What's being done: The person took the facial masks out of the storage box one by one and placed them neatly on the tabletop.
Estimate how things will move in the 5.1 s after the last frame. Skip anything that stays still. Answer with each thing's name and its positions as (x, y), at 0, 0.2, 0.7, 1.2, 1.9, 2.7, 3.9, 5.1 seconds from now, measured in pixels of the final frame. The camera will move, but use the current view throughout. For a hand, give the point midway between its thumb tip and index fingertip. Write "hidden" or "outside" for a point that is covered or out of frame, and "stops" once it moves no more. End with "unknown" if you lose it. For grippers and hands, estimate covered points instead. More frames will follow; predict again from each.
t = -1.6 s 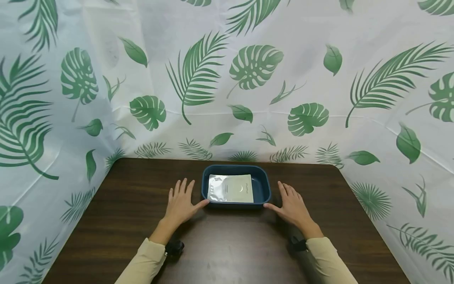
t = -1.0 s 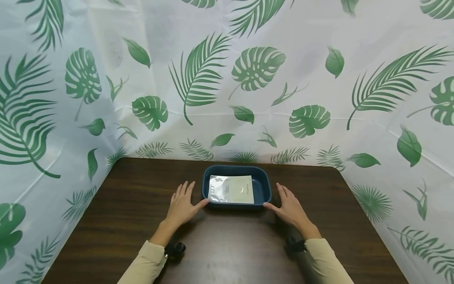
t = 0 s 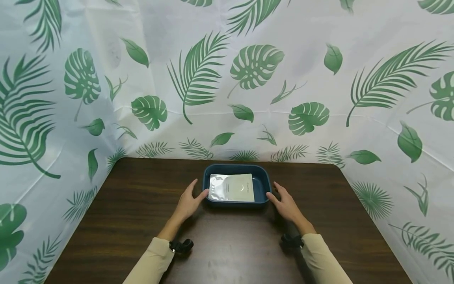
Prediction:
dark blue plastic storage box: (238, 185) (238, 185) (237, 185) (237, 186) (236, 186) (217, 183) (192, 187) (192, 187)
left hand: (210, 184) (212, 183) (214, 184) (213, 184) (211, 185) (191, 182) (167, 186) (166, 186)
right hand: (278, 187) (279, 186) (277, 185) (277, 185) (275, 186) (257, 182) (233, 186) (233, 186)

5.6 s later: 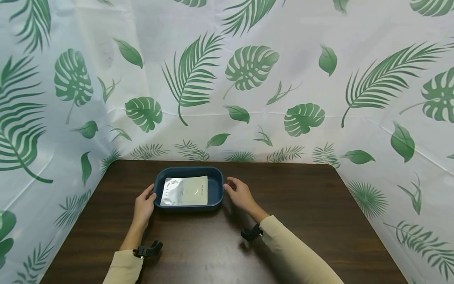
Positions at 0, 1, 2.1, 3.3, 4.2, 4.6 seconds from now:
right hand: (233, 181) (217, 177) (211, 183) (205, 192) (208, 186) (209, 183)

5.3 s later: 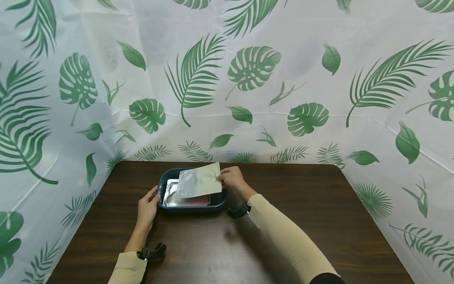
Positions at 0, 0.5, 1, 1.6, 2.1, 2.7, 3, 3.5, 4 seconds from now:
pale green and silver facial mask packet: (199, 181) (209, 173) (220, 166) (236, 164) (248, 166) (251, 169) (251, 171) (246, 175) (246, 177)
right hand: (225, 177) (233, 169) (246, 163) (263, 162) (273, 165) (275, 167) (274, 169) (269, 173) (270, 175)

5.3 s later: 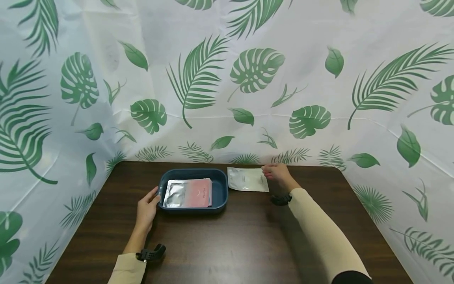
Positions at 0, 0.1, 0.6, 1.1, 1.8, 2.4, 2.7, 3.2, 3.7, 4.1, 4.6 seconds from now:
right hand: (270, 167) (268, 166) (260, 165) (246, 168) (229, 170) (219, 178) (217, 181) (214, 187) (212, 189) stops

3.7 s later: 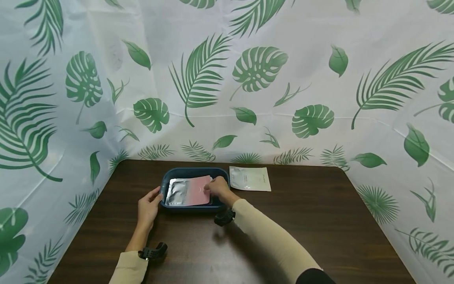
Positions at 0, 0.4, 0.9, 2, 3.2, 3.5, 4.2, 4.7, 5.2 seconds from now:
pink and silver facial mask packet: (189, 192) (188, 190) (188, 190) (199, 182) (220, 169) (232, 166) (252, 166) (264, 168) (277, 171)
right hand: (214, 188) (212, 188) (212, 187) (222, 178) (245, 166) (256, 164) (276, 165) (289, 167) (301, 169)

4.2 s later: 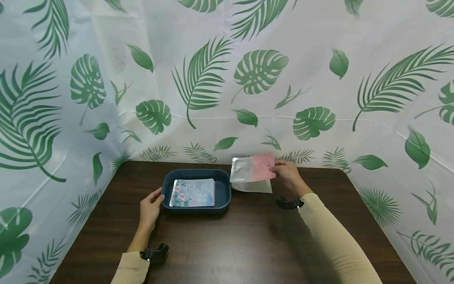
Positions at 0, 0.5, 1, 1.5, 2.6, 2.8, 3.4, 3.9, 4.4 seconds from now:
pink and silver facial mask packet: (253, 168) (265, 170) (277, 173) (286, 178) (290, 181) stops
right hand: (278, 166) (290, 169) (302, 170) (310, 176) (317, 179) (317, 180) (317, 181) (314, 174) (298, 167)

